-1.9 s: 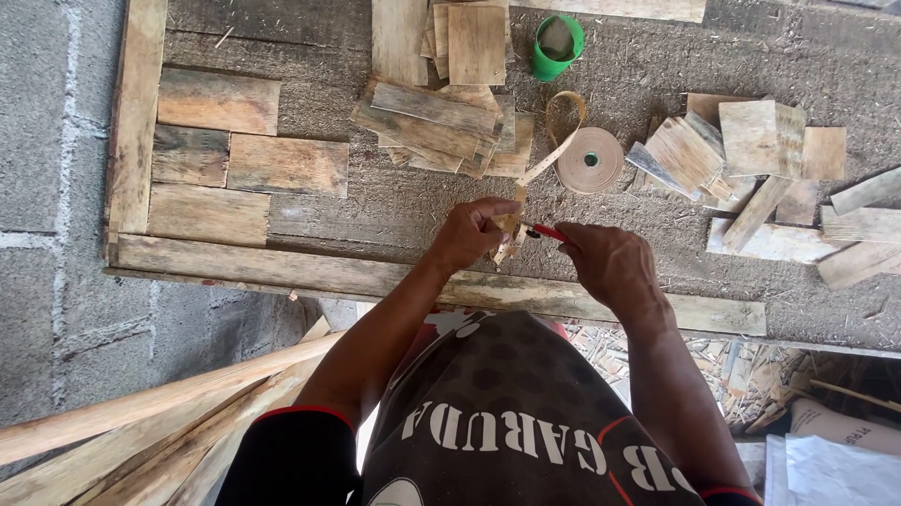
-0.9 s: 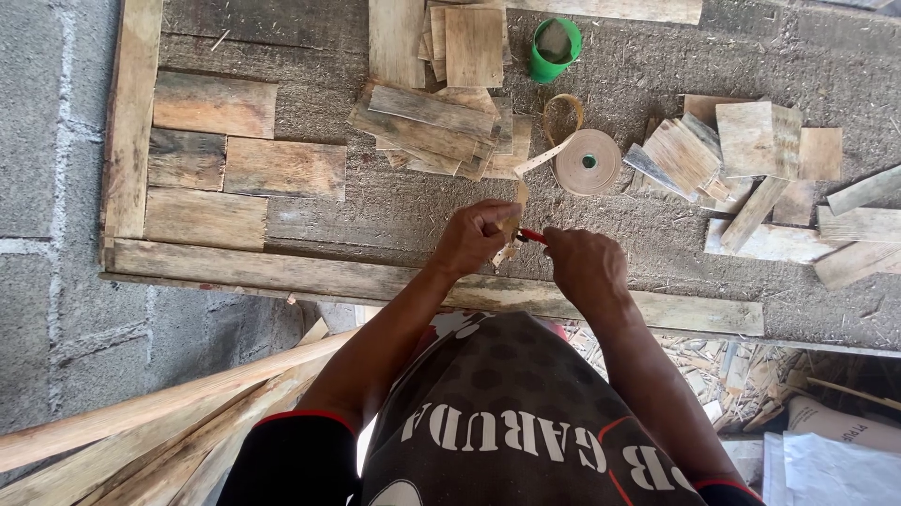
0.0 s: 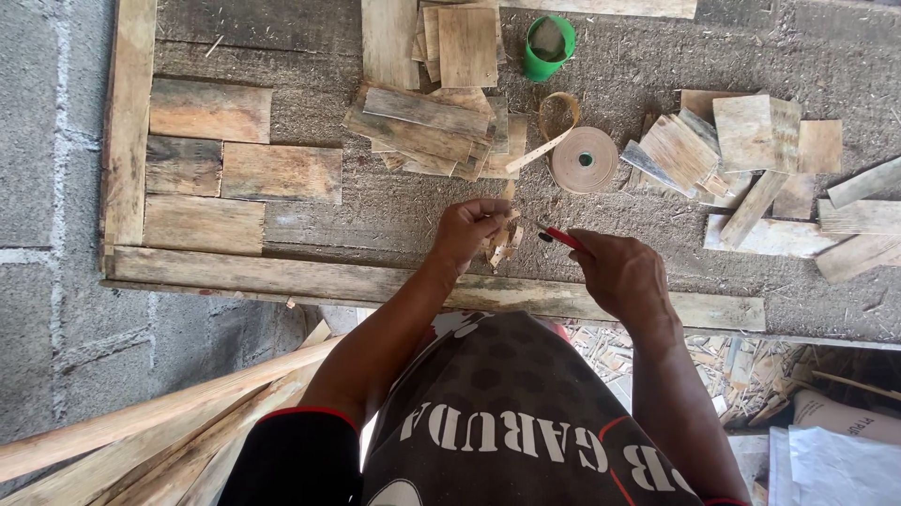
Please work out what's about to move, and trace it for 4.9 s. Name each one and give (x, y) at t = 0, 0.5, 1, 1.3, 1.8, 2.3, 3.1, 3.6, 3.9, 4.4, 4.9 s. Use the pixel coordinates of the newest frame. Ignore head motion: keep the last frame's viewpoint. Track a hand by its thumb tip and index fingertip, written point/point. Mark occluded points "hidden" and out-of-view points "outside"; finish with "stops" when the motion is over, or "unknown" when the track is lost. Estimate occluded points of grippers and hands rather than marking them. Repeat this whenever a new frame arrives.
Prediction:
red utility knife: (562, 238) (551, 234) (545, 233) (535, 231) (542, 234) (564, 237) (552, 239) (539, 239) (528, 237) (566, 239) (569, 238)
left hand: (501, 216)/(505, 205) (506, 237)/(513, 206) (509, 239)/(514, 206) (505, 232)/(517, 205) (503, 227)/(509, 201) (500, 208)/(504, 195) (512, 237)/(520, 214) (509, 237)/(519, 219) (511, 232)/(516, 215) (497, 216)/(503, 203) (504, 217)/(508, 205)
right hand: (573, 251)/(568, 238) (563, 248)/(558, 234) (557, 245)/(553, 232) (554, 245)/(550, 238) (561, 250)/(557, 242) (578, 253)/(577, 247) (564, 254)/(559, 238) (555, 253)/(549, 241) (550, 252)/(542, 243) (580, 255)/(581, 256) (582, 254)/(580, 246)

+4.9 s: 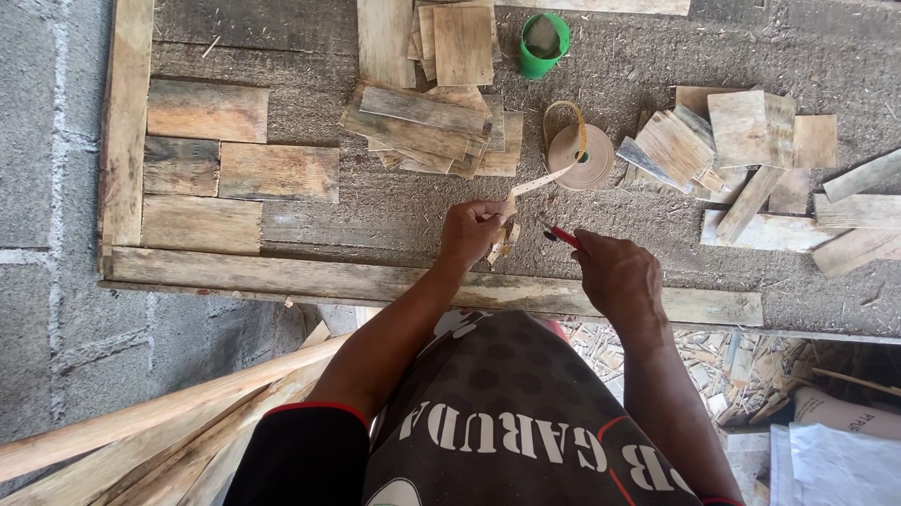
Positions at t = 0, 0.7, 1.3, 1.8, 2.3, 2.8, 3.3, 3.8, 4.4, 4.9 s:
red utility knife: (565, 236) (569, 237) (562, 243) (554, 242) (549, 240) (536, 237) (564, 238) (569, 240) (582, 248) (592, 259)
left hand: (500, 217)/(504, 205) (502, 213)/(506, 205) (515, 230)/(519, 220) (514, 245)/(520, 217) (513, 242)/(520, 218) (515, 238)/(521, 219) (487, 215)/(497, 200) (487, 216)/(494, 203) (481, 226)/(483, 193) (504, 201)/(505, 205)
right hand: (578, 252)/(576, 244) (580, 253)/(580, 236) (574, 257)/(570, 240) (567, 257)/(562, 241) (562, 254)/(556, 238) (559, 250)/(553, 243) (579, 251)/(577, 246) (584, 256)/(580, 240) (596, 263)/(591, 252) (605, 275)/(605, 260)

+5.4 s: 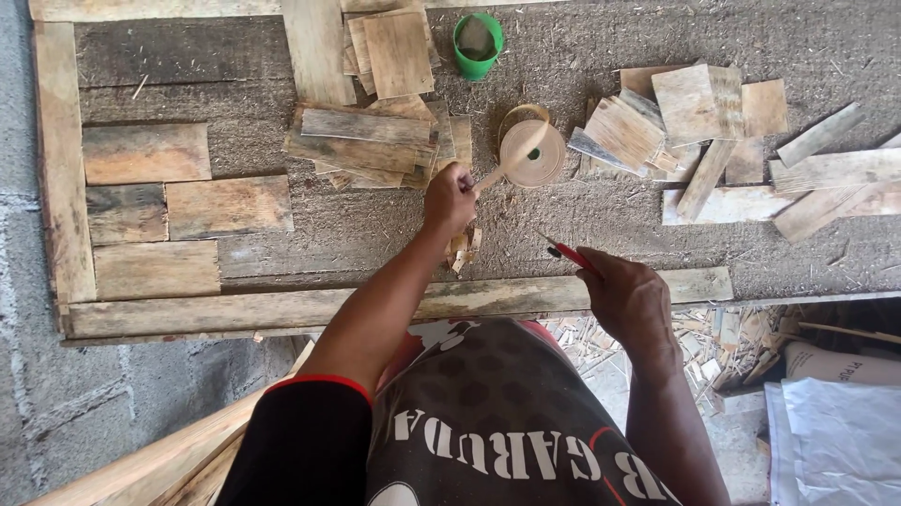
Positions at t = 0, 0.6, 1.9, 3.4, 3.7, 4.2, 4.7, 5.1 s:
red utility knife: (570, 254) (525, 241) (496, 236) (514, 233) (513, 234) (507, 234) (491, 234) (521, 229)
roll of brown paper tape: (532, 153) (520, 148) (514, 154) (515, 149) (514, 150) (515, 151) (516, 148) (522, 147)
left hand: (472, 192)/(469, 187) (480, 237)/(482, 210) (468, 234)/(476, 217) (472, 228)/(474, 217) (473, 234)/(475, 213) (472, 240)/(479, 216) (471, 235)/(475, 215) (455, 215)/(462, 202)
right hand: (582, 267)/(582, 253) (537, 251)/(531, 235) (513, 247)/(506, 236) (525, 246)/(520, 227) (524, 246)/(520, 231) (518, 247)/(512, 233) (515, 246)/(510, 241) (540, 245)/(538, 240)

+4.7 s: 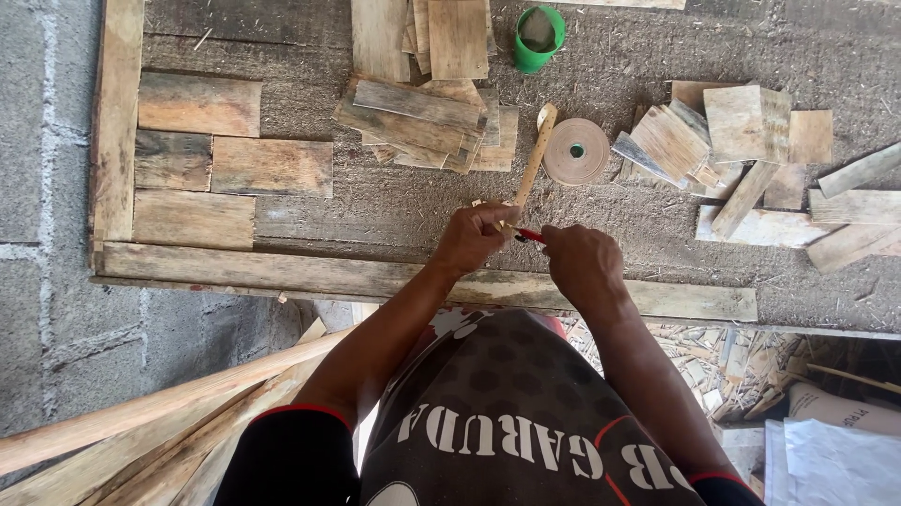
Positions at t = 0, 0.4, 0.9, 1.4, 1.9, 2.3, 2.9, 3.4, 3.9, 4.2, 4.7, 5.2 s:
red utility knife: (531, 235) (562, 234) (573, 238) (562, 236) (552, 235) (546, 234) (545, 237) (543, 237) (543, 241) (560, 239) stops
left hand: (511, 233)/(518, 213) (495, 210)/(505, 199) (511, 217)/(514, 206) (515, 228)/(519, 210) (512, 239)/(518, 211) (513, 238)/(521, 213) (512, 238)/(517, 206) (511, 239)/(516, 207) (496, 216)/(503, 197) (502, 215)/(500, 196) (511, 227)/(517, 208) (517, 239)/(522, 213)
right hand: (554, 249)/(549, 244) (579, 252)/(577, 247) (582, 254)/(583, 236) (572, 252)/(571, 233) (562, 252)/(557, 232) (558, 252)/(553, 235) (556, 253)/(552, 234) (558, 251)/(552, 236) (567, 256)/(558, 251) (576, 255)/(572, 249) (569, 256)/(566, 236) (566, 256)/(562, 236)

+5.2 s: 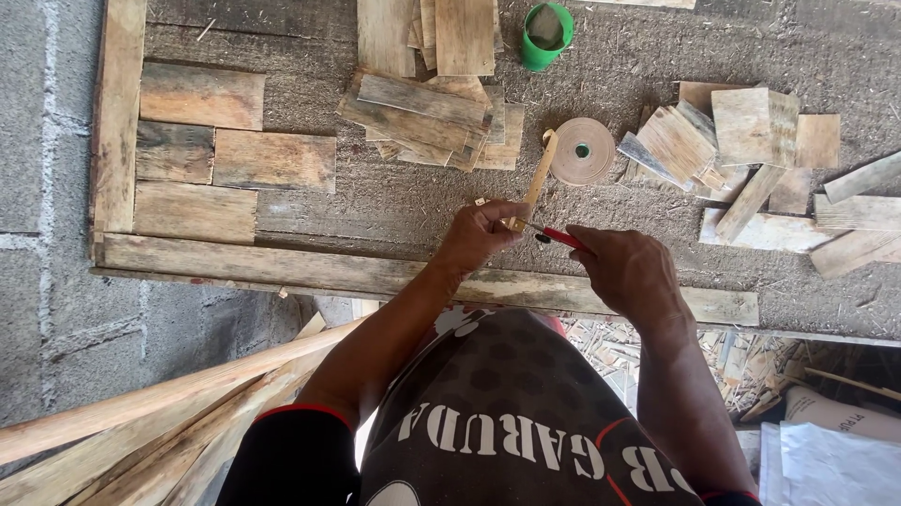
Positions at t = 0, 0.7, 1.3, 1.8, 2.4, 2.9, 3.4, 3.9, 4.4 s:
red utility knife: (560, 236) (554, 235) (553, 233) (573, 234) (566, 232) (556, 232) (552, 232) (550, 231) (537, 234)
left hand: (521, 235)/(526, 209) (519, 237)/(526, 208) (508, 221)/(513, 203) (500, 203)/(501, 196) (518, 226)/(523, 205) (515, 234)/(521, 204) (513, 235)/(520, 202) (512, 233)/(519, 203) (521, 228)/(526, 208)

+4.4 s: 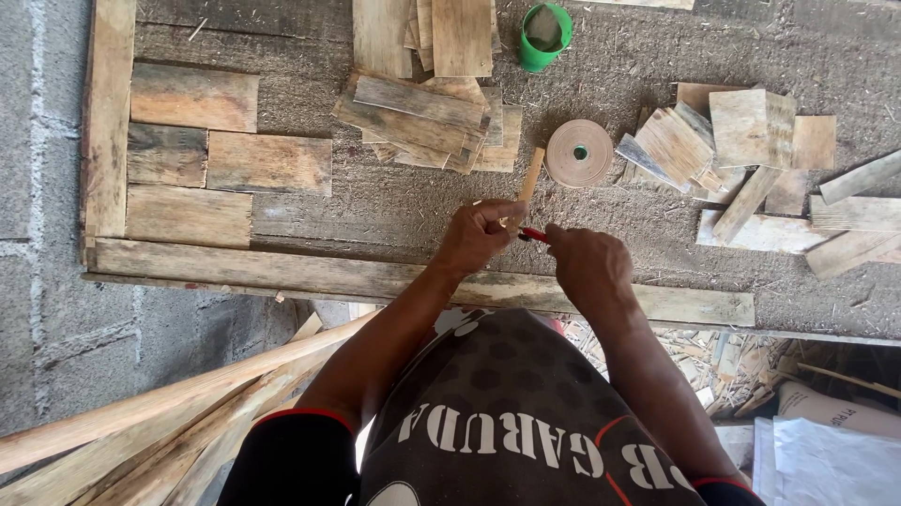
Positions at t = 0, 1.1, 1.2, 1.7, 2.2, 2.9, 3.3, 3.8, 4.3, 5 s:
red utility knife: (535, 235) (578, 234) (584, 233) (579, 228) (547, 234) (535, 235) (557, 238) (567, 233) (568, 233) (553, 231)
left hand: (519, 228)/(524, 209) (502, 181)/(506, 158) (507, 174)/(512, 148) (515, 206)/(522, 189) (509, 233)/(519, 206) (512, 230)/(523, 209) (494, 204)/(504, 190) (505, 203)/(507, 193) (522, 211)/(530, 181) (510, 234)/(525, 207)
right hand: (562, 250)/(551, 237) (591, 250)/(589, 232) (592, 250)/(596, 229) (593, 243)/(593, 223) (560, 248)/(553, 230) (558, 252)/(551, 242) (572, 254)/(569, 247) (578, 250)/(576, 234) (577, 249)/(575, 224) (562, 248)/(559, 226)

